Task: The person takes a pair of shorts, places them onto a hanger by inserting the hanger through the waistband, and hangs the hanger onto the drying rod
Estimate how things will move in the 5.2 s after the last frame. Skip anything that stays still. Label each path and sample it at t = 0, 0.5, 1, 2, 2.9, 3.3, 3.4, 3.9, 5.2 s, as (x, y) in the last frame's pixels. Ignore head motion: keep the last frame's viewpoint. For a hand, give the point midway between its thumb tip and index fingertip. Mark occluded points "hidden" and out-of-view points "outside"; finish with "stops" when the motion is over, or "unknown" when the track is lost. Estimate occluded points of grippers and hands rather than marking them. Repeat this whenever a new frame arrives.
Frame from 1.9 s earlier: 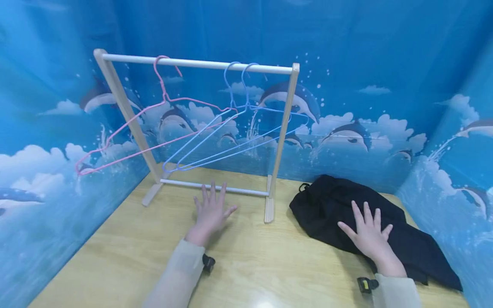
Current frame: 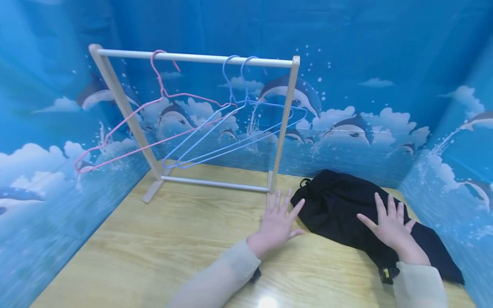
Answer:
black shorts: (356, 210) (356, 210) (356, 210) (356, 210) (351, 214) (351, 215) (351, 215) (348, 215) (342, 211)
left hand: (303, 215) (317, 209) (320, 209) (316, 207) (303, 206) (303, 206) (303, 206) (304, 205) (304, 197)
right hand: (368, 203) (376, 201) (381, 201) (379, 212) (374, 220) (372, 223) (371, 223) (367, 224) (371, 215)

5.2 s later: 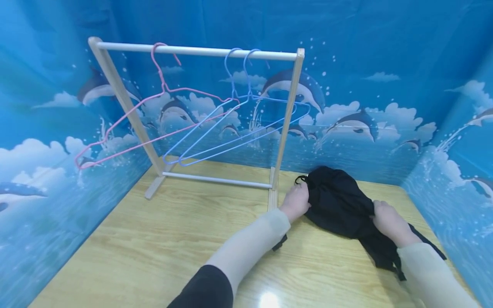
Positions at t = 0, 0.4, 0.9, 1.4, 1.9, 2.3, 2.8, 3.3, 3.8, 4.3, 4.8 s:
black shorts: (347, 209) (345, 207) (343, 209) (334, 214) (315, 220) (298, 224) (283, 230) (286, 233) (288, 234) (295, 244) (295, 244)
left hand: (307, 194) (304, 193) (304, 192) (300, 190) (286, 188) (277, 189) (266, 193) stops
right hand: (374, 213) (368, 208) (366, 207) (355, 211) (330, 215) (308, 226) (291, 244) (294, 253) (294, 256) (308, 203) (309, 181)

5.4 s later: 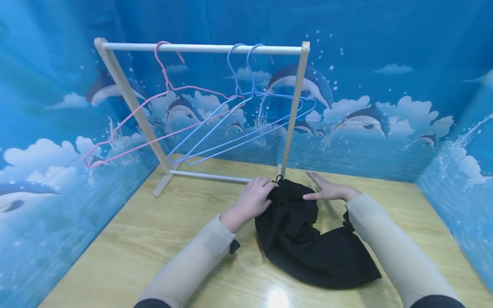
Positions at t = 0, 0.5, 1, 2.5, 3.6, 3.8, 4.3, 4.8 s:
black shorts: (302, 243) (300, 243) (301, 243) (304, 243) (314, 232) (315, 231) (319, 223) (316, 211)
left hand: (274, 192) (274, 193) (273, 193) (269, 194) (265, 196) (264, 196) (267, 183) (270, 167)
right hand: (305, 183) (299, 189) (296, 194) (303, 196) (335, 175) (339, 172) (350, 162) (364, 149)

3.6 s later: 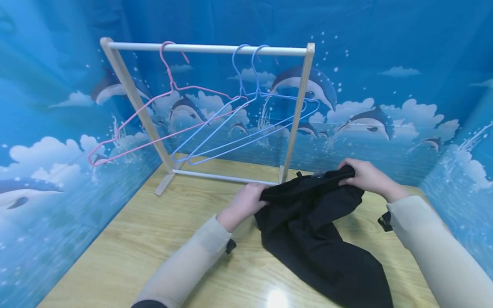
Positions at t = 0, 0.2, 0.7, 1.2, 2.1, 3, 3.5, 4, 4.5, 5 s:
black shorts: (316, 234) (317, 233) (322, 225) (318, 213) (311, 210) (302, 223) (300, 225) (299, 225) (301, 225) (299, 230)
left hand: (268, 197) (266, 197) (269, 184) (273, 169) (264, 158) (253, 173) (250, 173) (245, 172) (241, 172) (246, 183)
right hand: (338, 177) (343, 174) (354, 164) (367, 152) (367, 172) (336, 215) (333, 229) (329, 225) (358, 198) (361, 206)

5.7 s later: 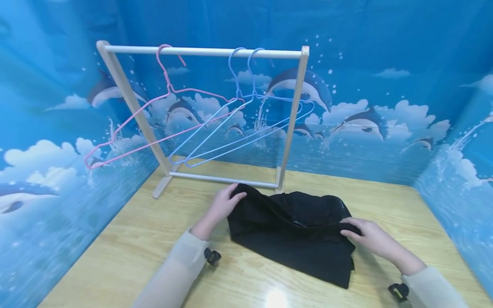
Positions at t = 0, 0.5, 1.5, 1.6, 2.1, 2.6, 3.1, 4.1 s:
black shorts: (295, 233) (294, 234) (293, 237) (294, 239) (294, 245) (287, 245) stops
right hand: (338, 229) (332, 219) (254, 171) (244, 168) (216, 156) (207, 132) stops

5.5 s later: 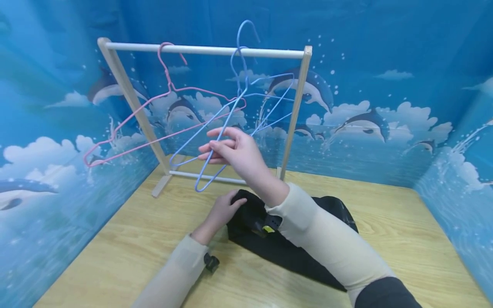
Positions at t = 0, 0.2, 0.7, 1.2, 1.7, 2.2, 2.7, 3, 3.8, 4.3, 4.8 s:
black shorts: (285, 246) (286, 246) (290, 244) (291, 240) (292, 240) (292, 240) (295, 240) stops
blue wire hanger: (248, 110) (249, 112) (256, 123) (262, 132) (268, 140) (275, 146) (285, 152) (295, 150) (308, 148) (305, 169) (317, 181)
right hand: (208, 138) (211, 142) (222, 156) (234, 172) (245, 183) (258, 196) (280, 201) (297, 200) (335, 194) (354, 199) (371, 206)

